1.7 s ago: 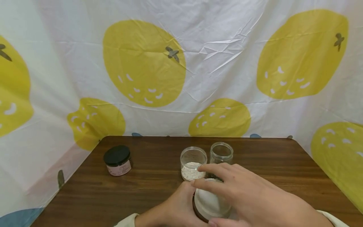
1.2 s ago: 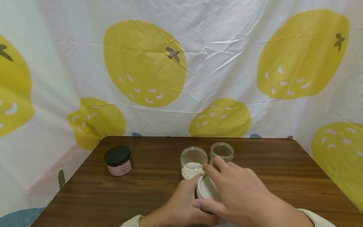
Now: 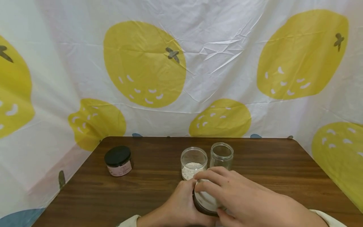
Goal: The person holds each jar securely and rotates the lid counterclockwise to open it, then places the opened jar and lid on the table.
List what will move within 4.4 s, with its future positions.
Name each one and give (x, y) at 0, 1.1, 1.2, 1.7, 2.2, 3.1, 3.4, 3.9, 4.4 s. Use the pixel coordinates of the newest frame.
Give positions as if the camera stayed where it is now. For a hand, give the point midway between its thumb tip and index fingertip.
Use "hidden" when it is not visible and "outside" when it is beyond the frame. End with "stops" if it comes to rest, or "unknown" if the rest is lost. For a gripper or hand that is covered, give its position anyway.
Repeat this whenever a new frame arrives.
small glass jar with dark contents: (205, 207) (203, 204) (204, 204) (203, 206) (204, 207) (203, 203) (204, 203) (204, 204) (202, 198)
white jar lid: (210, 194) (210, 190) (210, 191) (209, 194) (210, 194) (210, 188) (211, 189) (211, 190) (210, 185)
left hand: (213, 197) (211, 195) (211, 194) (210, 195) (212, 199) (212, 193) (211, 192) (211, 192) (209, 188)
right hand: (205, 192) (195, 179) (194, 179) (197, 190) (201, 193) (199, 181) (199, 183) (202, 188) (203, 184)

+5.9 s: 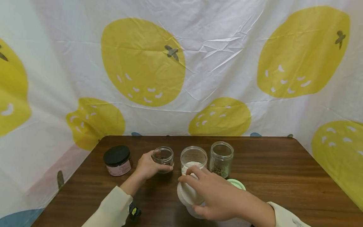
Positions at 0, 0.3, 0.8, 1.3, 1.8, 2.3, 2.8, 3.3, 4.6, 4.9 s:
white jar lid: (191, 191) (185, 197) (184, 195) (176, 196) (167, 203) (166, 203) (169, 208) stops
left hand: (165, 156) (165, 159) (165, 163) (159, 164) (151, 160) (146, 158) (120, 153) (114, 155) (122, 159) (121, 158)
right hand: (182, 188) (177, 192) (177, 190) (170, 187) (162, 198) (161, 196) (197, 199) (233, 184) (241, 182) (241, 182)

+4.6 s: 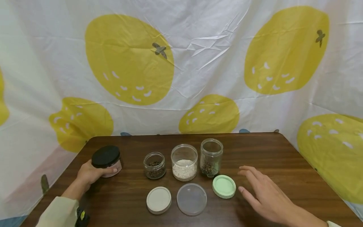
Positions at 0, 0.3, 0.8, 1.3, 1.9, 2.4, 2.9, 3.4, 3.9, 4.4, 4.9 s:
pink-labeled jar of coffee beans: (108, 168) (106, 167) (111, 158) (135, 159) (168, 171) (192, 176) (194, 174) (195, 176) (194, 180) (194, 184) (194, 195)
black jar lid: (105, 156) (103, 155) (107, 147) (133, 146) (170, 156) (196, 162) (200, 162) (202, 164) (201, 168) (201, 172) (200, 180)
left hand: (111, 160) (110, 159) (120, 149) (135, 150) (168, 159) (190, 164) (197, 163) (201, 167) (201, 171) (202, 177) (199, 184)
right hand: (231, 176) (231, 176) (230, 175) (226, 172) (217, 152) (194, 150) (187, 154) (189, 157) (190, 162) (189, 167) (187, 175)

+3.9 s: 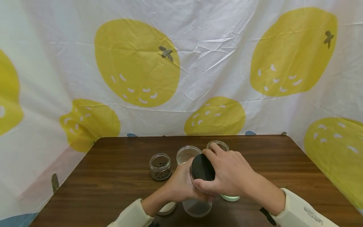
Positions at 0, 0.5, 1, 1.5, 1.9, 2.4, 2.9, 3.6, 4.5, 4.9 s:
pink-labeled jar of coffee beans: (199, 181) (199, 185) (200, 196) (202, 201) (204, 196) (202, 188) (202, 189) (203, 192) (202, 189) (202, 189)
black jar lid: (206, 170) (206, 174) (205, 182) (206, 185) (206, 178) (207, 173) (205, 173) (206, 176) (205, 171) (205, 173)
left hand: (206, 173) (207, 179) (204, 186) (204, 185) (205, 183) (207, 176) (205, 174) (205, 177) stops
right hand: (195, 164) (194, 168) (192, 176) (195, 179) (195, 158) (193, 165) (191, 166) (201, 177) (192, 160) (193, 165)

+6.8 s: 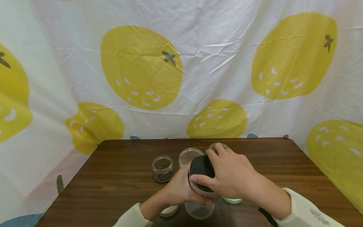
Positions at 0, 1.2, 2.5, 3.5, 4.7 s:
pink-labeled jar of coffee beans: (204, 190) (204, 195) (203, 193) (202, 200) (191, 189)
black jar lid: (206, 173) (208, 180) (206, 177) (206, 184) (215, 165)
left hand: (207, 177) (207, 181) (206, 181) (204, 186) (190, 182)
right hand: (195, 161) (201, 174) (191, 167) (196, 178) (201, 161)

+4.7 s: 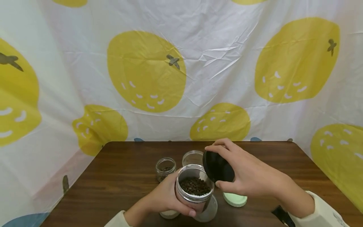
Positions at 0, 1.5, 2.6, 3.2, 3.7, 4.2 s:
pink-labeled jar of coffee beans: (195, 190) (137, 161) (140, 168) (142, 170) stops
black jar lid: (218, 167) (243, 194) (244, 195) (243, 195) (239, 196) (214, 204)
left hand: (193, 183) (141, 158) (140, 166) (141, 170) (139, 167) (137, 153)
right hand: (205, 162) (226, 186) (228, 188) (227, 189) (223, 192) (198, 198)

